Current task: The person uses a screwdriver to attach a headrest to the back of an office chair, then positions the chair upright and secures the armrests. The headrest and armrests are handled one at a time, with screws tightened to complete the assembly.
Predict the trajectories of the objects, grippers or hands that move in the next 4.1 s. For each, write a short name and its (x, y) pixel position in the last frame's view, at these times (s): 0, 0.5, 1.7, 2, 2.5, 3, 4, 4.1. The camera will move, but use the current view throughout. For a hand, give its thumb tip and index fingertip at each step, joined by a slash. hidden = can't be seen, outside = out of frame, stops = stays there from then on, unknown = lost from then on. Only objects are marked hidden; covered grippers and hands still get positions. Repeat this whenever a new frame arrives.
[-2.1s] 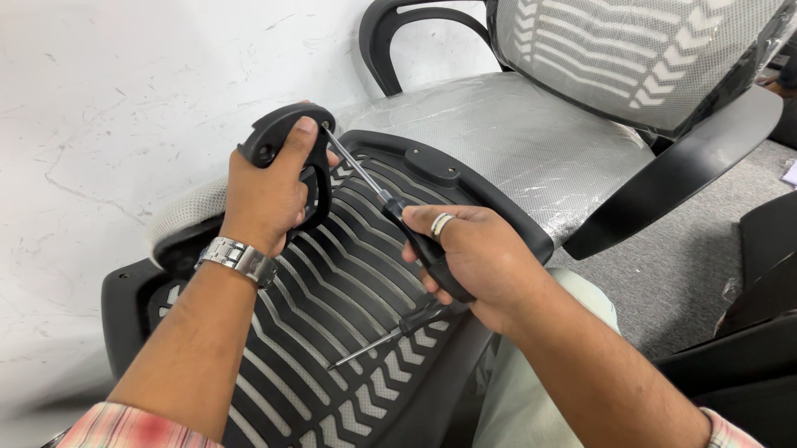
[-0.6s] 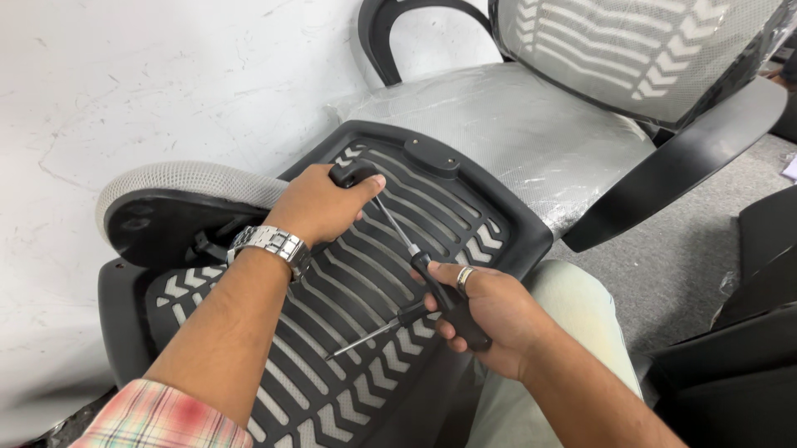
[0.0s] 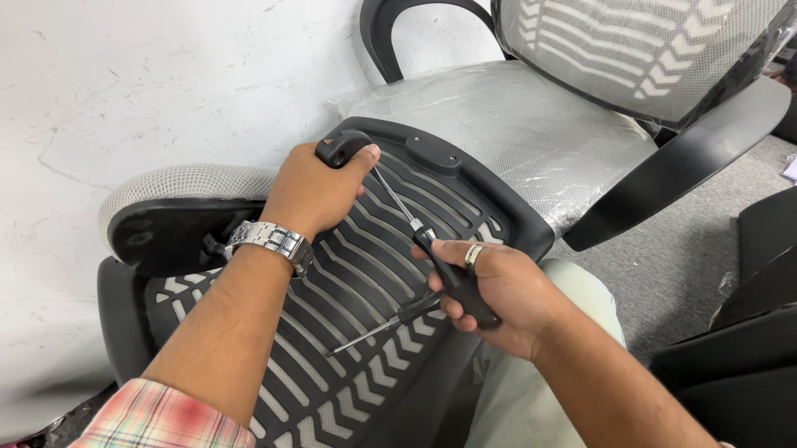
grey mesh headrest with black bracket: (193, 224) (181, 196) (170, 173) (183, 196) (172, 202) (175, 207) (171, 203) (167, 201)
black-handled flathead screwdriver: (431, 245) (434, 244) (414, 198) (425, 213) (423, 188) (406, 195) (417, 174) (412, 175)
left hand: (376, 152)/(358, 182) (370, 143)/(352, 173) (325, 76)/(333, 107) (344, 93)/(349, 120) (325, 83)/(335, 115) (323, 83)/(335, 110) (310, 81)/(327, 113) (306, 80)/(324, 107)
right hand: (442, 244)/(418, 259) (449, 243)/(420, 257) (424, 208)/(406, 212) (436, 207)/(404, 241) (425, 209)/(434, 196) (424, 199)/(399, 223) (427, 203)/(434, 163) (421, 203)/(435, 167)

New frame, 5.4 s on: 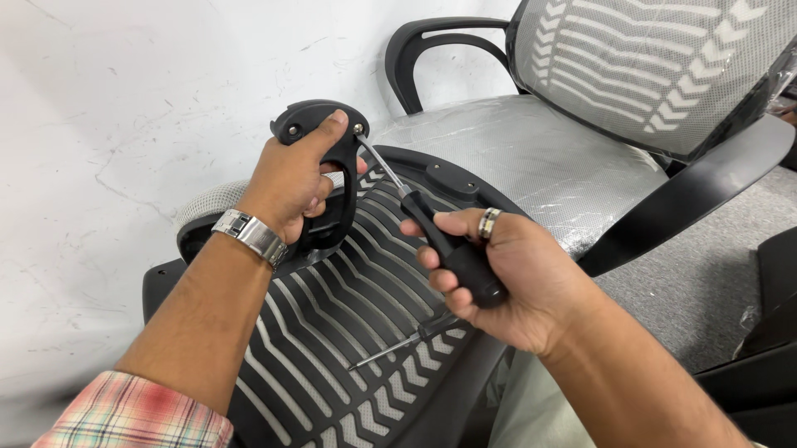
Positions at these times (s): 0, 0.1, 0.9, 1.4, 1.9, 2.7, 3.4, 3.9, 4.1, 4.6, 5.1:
grey mesh headrest with black bracket: (204, 219) (205, 218) (212, 221) (217, 224) (231, 226) (218, 221) (322, 131) (311, 168) (314, 153) (319, 135) (317, 121)
black-handled flathead screwdriver: (423, 214) (426, 215) (432, 218) (445, 203) (448, 216) (447, 216) (495, 223) (508, 216) (514, 216) (498, 233) (533, 204)
left hand: (340, 116)/(352, 141) (342, 116)/(354, 143) (349, 116)/(361, 146) (342, 104)/(363, 153) (358, 118)/(371, 159) (333, 110)/(350, 145) (433, 248)/(457, 208) (414, 279)/(431, 233) (405, 257)/(393, 275) (371, 168)/(410, 172) (336, 165)/(377, 177)
right hand: (446, 220)/(414, 236) (446, 219)/(417, 233) (451, 220)/(431, 233) (458, 233)/(464, 189) (454, 230)/(454, 239) (454, 227)/(435, 242) (461, 242)/(470, 243) (473, 244)/(479, 240) (479, 237)/(484, 237) (465, 250)/(471, 255) (505, 210)/(489, 217)

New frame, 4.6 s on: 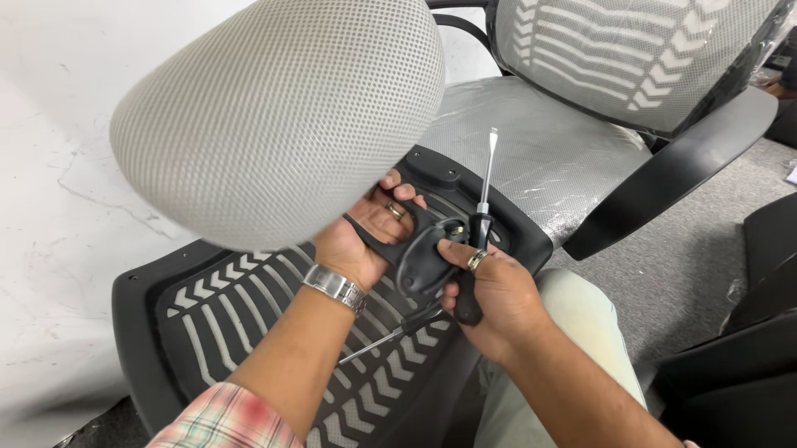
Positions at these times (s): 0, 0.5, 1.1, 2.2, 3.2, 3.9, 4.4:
grey mesh headrest with black bracket: (286, 124) (285, 109) (281, 131) (272, 113) (280, 122) (271, 120) (264, 110)
black-handled flathead screwdriver: (479, 224) (515, 193) (476, 255) (451, 239) (458, 229) (500, 219) (461, 243)
left hand: (344, 158)/(386, 162) (308, 156)/(353, 168) (314, 178)/(343, 186) (310, 165)/(343, 169) (312, 175)/(349, 173) (305, 172)/(343, 172) (298, 167)/(338, 165)
right hand: (446, 242)/(453, 247) (486, 199)/(471, 207) (487, 254)/(462, 236) (449, 256)/(455, 228) (449, 259)/(457, 246) (490, 230)/(478, 227) (479, 272)/(467, 303)

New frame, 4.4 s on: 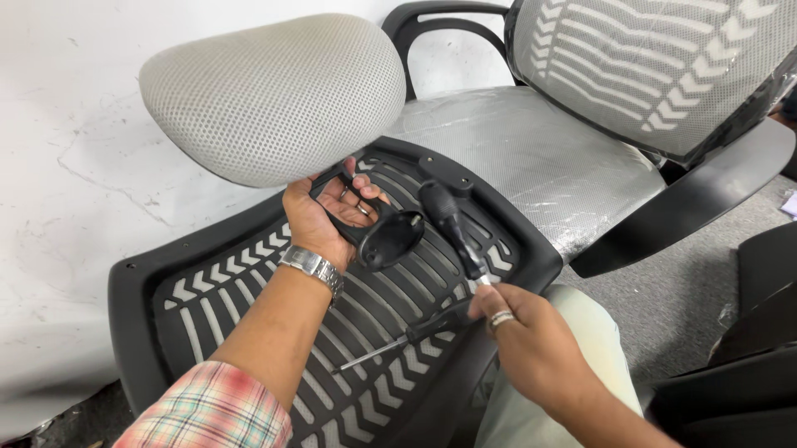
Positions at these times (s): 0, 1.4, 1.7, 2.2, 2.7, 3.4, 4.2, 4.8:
grey mesh headrest with black bracket: (279, 109) (283, 83) (285, 86) (394, 124) (399, 169) (397, 162) (389, 163) (447, 189)
black-handled flathead screwdriver: (468, 255) (499, 221) (505, 227) (478, 212) (531, 205) (520, 208) (545, 174) (560, 176)
left hand: (308, 168)/(349, 169) (315, 138)/(361, 143) (317, 146)/(353, 152) (388, 152)/(379, 167) (446, 210)/(449, 219) (422, 258)/(427, 233) (384, 183)/(400, 172) (426, 202)/(455, 202)
right hand: (485, 286)/(471, 315) (491, 262)/(497, 305) (510, 254)/(501, 295) (441, 257)/(436, 258) (482, 218)/(490, 250) (496, 229)/(491, 251) (542, 196)/(556, 178) (537, 156)/(506, 167)

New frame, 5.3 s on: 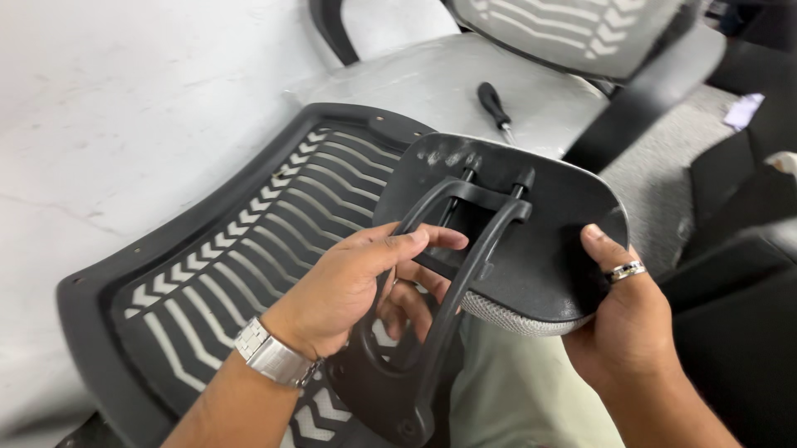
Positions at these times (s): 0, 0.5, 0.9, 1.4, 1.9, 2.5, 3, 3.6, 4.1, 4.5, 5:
grey mesh headrest with black bracket: (498, 236) (663, 289) (787, 362) outside outside outside outside hidden hidden hidden hidden
black-handled Phillips screwdriver: (372, 296) (372, 296) (372, 296) (372, 296) (372, 296) (372, 296) (372, 296) (391, 291) (437, 150) (430, 125) (417, 71)
black slatted chair backrest: (274, 261) (274, 261) (274, 261) (274, 261) (274, 261) (274, 261) (274, 261) (274, 261) (274, 261) (313, 285) (303, 252)
left hand: (418, 228)/(458, 246) (560, 232)/(571, 266) (735, 265)/(698, 332) outside outside outside (621, 312)/(639, 289) (354, 223)/(373, 232) (214, 241)/(260, 255) (149, 346)/(123, 346) (168, 373)/(184, 366)
right hand: (593, 232)/(565, 215) (738, 315)/(691, 278) outside/(774, 396) outside outside outside (727, 309)/(693, 294) (423, 302)/(396, 267) (418, 174)/(428, 180) (406, 150)/(429, 127) (391, 92)/(412, 101)

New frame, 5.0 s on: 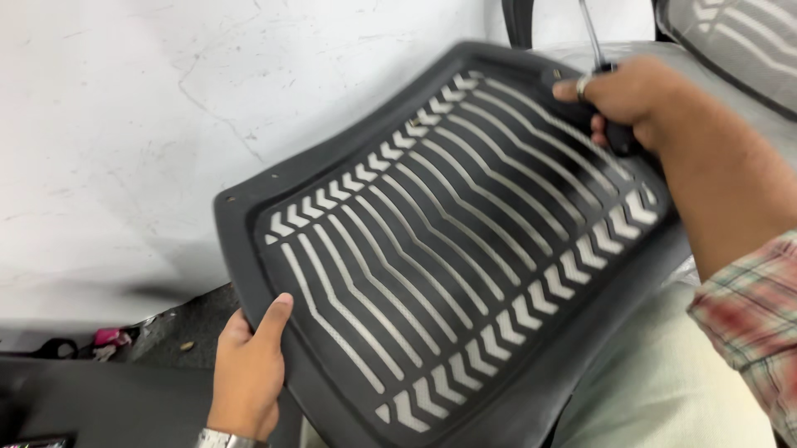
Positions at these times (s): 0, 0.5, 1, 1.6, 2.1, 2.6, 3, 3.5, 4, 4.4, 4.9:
black-handled flathead screwdriver: (713, 162) (713, 162) (713, 162) (713, 162) (713, 162) (713, 162) (713, 162) (713, 162) (713, 162) (713, 162) (666, 103)
black-handled Phillips screwdriver: (605, 75) (511, 31) outside (343, 98) (305, 131) (302, 123) (306, 128) (344, 141) (496, 179) (550, 193) (602, 152)
black slatted chair backrest: (448, 236) (369, 134) (286, 127) (264, 160) (294, 177) (296, 181) (299, 184) (296, 194) stops
left hand: (281, 299)/(290, 296) (238, 285)/(247, 277) (287, 268)/(294, 272) (285, 290)/(298, 295) (281, 255)/(291, 260) (287, 227)/(302, 231) (270, 181)/(289, 184) (309, 161)/(340, 160) (464, 171)/(478, 186) (556, 182)/(563, 188) (628, 137)/(626, 147)

